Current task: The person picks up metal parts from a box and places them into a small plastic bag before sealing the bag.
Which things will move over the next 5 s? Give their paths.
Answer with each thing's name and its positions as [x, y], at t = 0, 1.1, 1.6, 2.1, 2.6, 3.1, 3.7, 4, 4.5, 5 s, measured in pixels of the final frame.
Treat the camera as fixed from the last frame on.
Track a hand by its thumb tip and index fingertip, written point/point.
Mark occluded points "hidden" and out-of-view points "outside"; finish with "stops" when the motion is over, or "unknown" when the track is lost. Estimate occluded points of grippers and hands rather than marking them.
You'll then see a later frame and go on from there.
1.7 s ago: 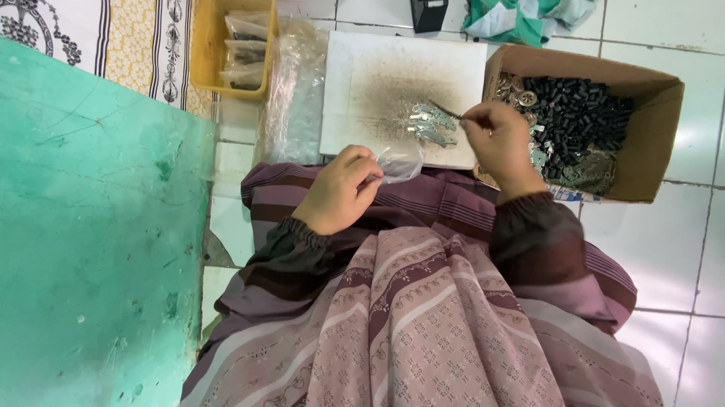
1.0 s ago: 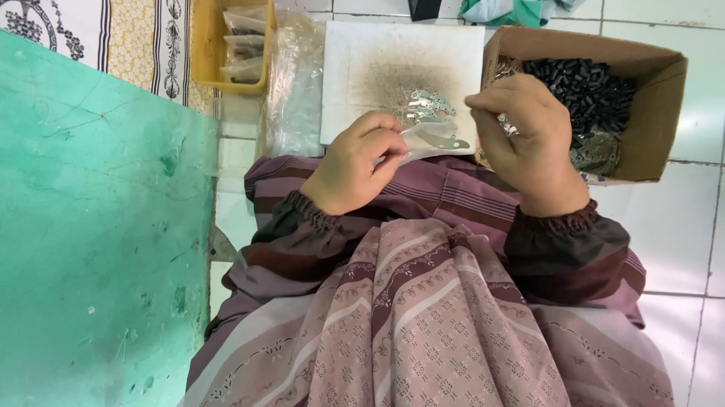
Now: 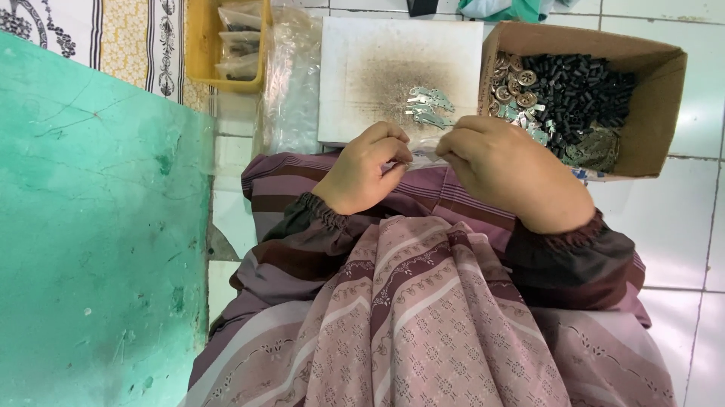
small clear plastic bag: [423, 157] [398, 145] [396, 151] [402, 141] [420, 139] [401, 134] [404, 134] [409, 125] [423, 130] [394, 95]
flat metal part: hidden hidden hidden hidden hidden [446, 117] [439, 105] [426, 109] hidden hidden
left hand: [407, 160]/[411, 157] [376, 142]/[393, 131] [372, 148]/[391, 131] [378, 143]/[392, 120] [390, 140]/[412, 115] [374, 132]/[395, 108] [377, 133]/[397, 107] [382, 129]/[401, 100] [392, 125]/[415, 100] [367, 93]/[379, 63]
right hand: [452, 154]/[450, 152] [446, 123]/[446, 118] [438, 121]/[439, 116] [451, 108]/[442, 108] [475, 91]/[469, 84] [452, 121]/[449, 114] [453, 111]/[447, 109] [461, 110]/[447, 109] [475, 79]/[476, 69] [436, 126]/[439, 119]

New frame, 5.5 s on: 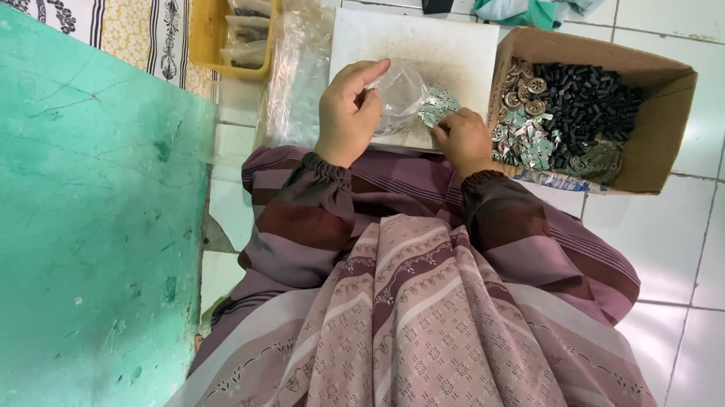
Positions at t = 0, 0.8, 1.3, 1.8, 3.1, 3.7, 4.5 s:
small clear plastic bag: [400, 97] [409, 97] [406, 114] [406, 104] [398, 110] stops
flat metal part: [437, 125] [457, 78] hidden hidden hidden hidden hidden
left hand: [375, 97]/[387, 65] [383, 99]/[399, 69] [383, 105]/[404, 75] [378, 106]/[396, 75] [373, 111]/[389, 81] stops
right hand: [436, 129]/[442, 127] [470, 95]/[470, 92] [417, 89]/[405, 87] [448, 114]/[447, 108] [435, 123]/[440, 119] [434, 125]/[441, 123] [437, 128]/[438, 125]

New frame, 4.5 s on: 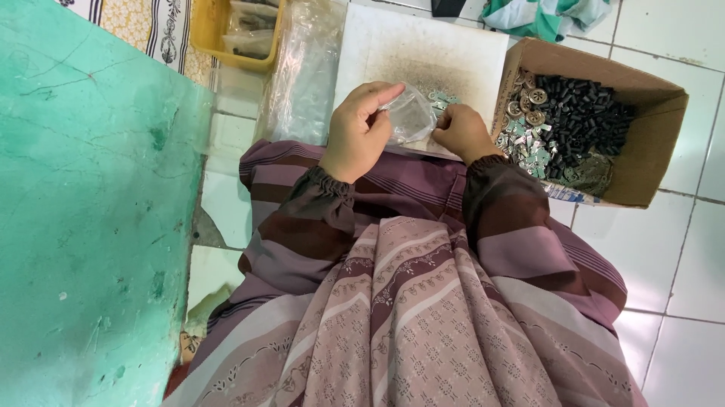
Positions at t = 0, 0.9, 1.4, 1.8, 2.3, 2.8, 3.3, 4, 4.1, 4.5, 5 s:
small clear plastic bag: [410, 115] [412, 121] [434, 115] [435, 123] [434, 117] [448, 119] [424, 124] [425, 121] [425, 121] [426, 122] [415, 110]
flat metal part: hidden hidden hidden [458, 112] [478, 96] hidden hidden hidden hidden hidden hidden
flat metal part: hidden hidden hidden hidden hidden hidden [454, 110] [479, 81] [457, 104] hidden hidden
left hand: [384, 113]/[404, 83] [394, 115]/[415, 87] [406, 114]/[428, 85] [406, 118]/[434, 92] [406, 116]/[429, 90] [419, 113]/[443, 89] [392, 119]/[417, 93] [396, 121]/[417, 93] [397, 120]/[418, 94] [395, 119]/[416, 93] [386, 113]/[406, 84]
right hand: [439, 133]/[440, 130] [437, 117]/[412, 107] [469, 114]/[468, 108] [458, 120]/[466, 116] [497, 90]/[497, 86] [509, 68]/[511, 68] [456, 116]/[464, 106] [501, 89]/[495, 85] [482, 104]/[476, 97] [472, 86]/[472, 77] [437, 122]/[443, 117]

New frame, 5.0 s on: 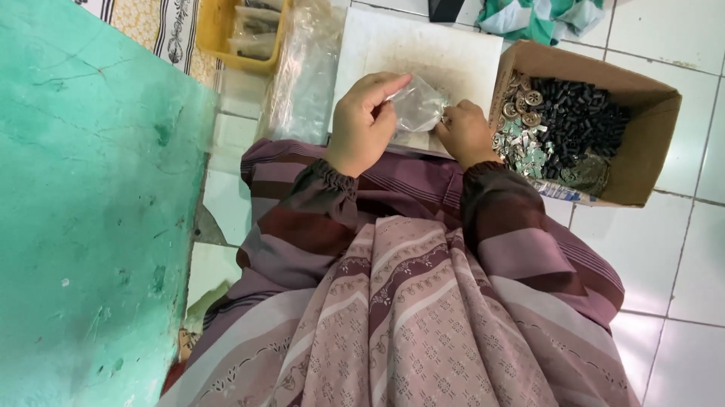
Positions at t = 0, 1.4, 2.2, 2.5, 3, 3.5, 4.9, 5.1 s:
small clear plastic bag: [417, 105] [420, 105] [427, 111] [425, 110] [421, 112] [416, 115] [442, 113] [430, 116]
left hand: [389, 108]/[409, 79] [389, 106]/[412, 76] [400, 109]/[425, 80] [398, 108]/[422, 79] [394, 111]/[415, 81] [390, 113]/[411, 85] [409, 109]/[439, 80] [398, 113]/[425, 84]
right hand: [439, 121]/[445, 116] [452, 91]/[437, 77] [449, 119]/[452, 112] [452, 115]/[453, 119] [448, 119]/[451, 119] [443, 115]/[449, 112] [448, 110]/[454, 109] [448, 112]/[450, 114]

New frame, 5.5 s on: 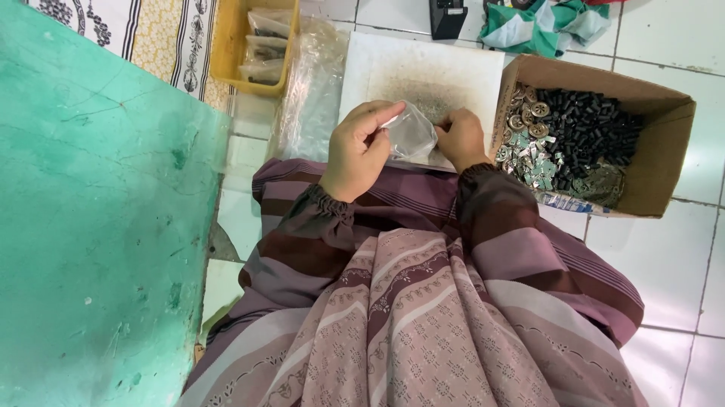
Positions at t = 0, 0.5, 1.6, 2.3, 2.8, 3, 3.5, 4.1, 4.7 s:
small clear plastic bag: [411, 133] [432, 140] [459, 214] [445, 229] [423, 205] [428, 208] [433, 215] [461, 220] [454, 229]
flat metal part: [439, 125] [444, 140] hidden hidden hidden hidden hidden hidden hidden
left hand: [384, 129]/[403, 104] [404, 135]/[427, 110] [433, 199]/[431, 199] [419, 219]/[433, 205] [404, 177]/[410, 173] [407, 176]/[424, 175] [424, 193]/[423, 183] [451, 202]/[443, 200] [435, 214]/[430, 218]
right hand: [436, 129]/[443, 128] [473, 123]/[447, 132] [488, 209]/[496, 208] [474, 226]/[474, 227] [450, 228]/[454, 229] [463, 222]/[472, 226] [461, 209]/[461, 195] [490, 210]/[493, 210] [482, 224]/[495, 233]

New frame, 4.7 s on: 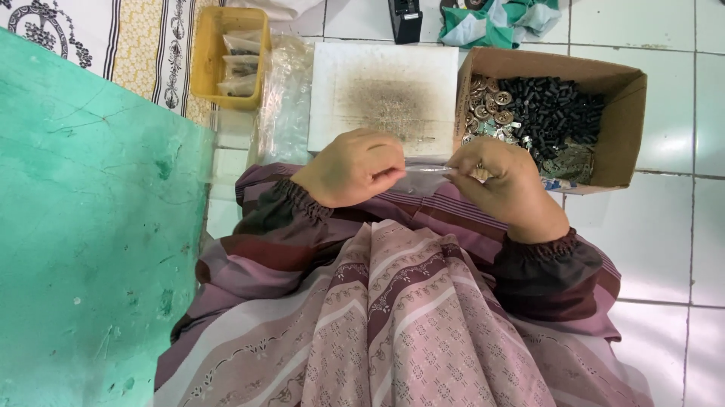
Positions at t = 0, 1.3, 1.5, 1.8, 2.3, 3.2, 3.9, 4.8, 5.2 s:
small clear plastic bag: [424, 177] [434, 169] [416, 158] [412, 97] [408, 83] [402, 130] stops
left hand: [404, 164]/[399, 167] [411, 172]/[407, 176] [408, 143]/[404, 149] [406, 70]/[403, 75] [393, 108]/[393, 107] [401, 113]/[410, 82] [403, 123]/[408, 89] [386, 137]/[390, 126] [382, 146]/[385, 142]
right hand: [451, 172]/[463, 177] [441, 200]/[449, 114] [439, 161]/[439, 156] [445, 74]/[444, 64] [432, 109]/[427, 104] [407, 112]/[414, 87] [407, 121]/[415, 90] [417, 167]/[409, 137] [426, 165]/[412, 144]

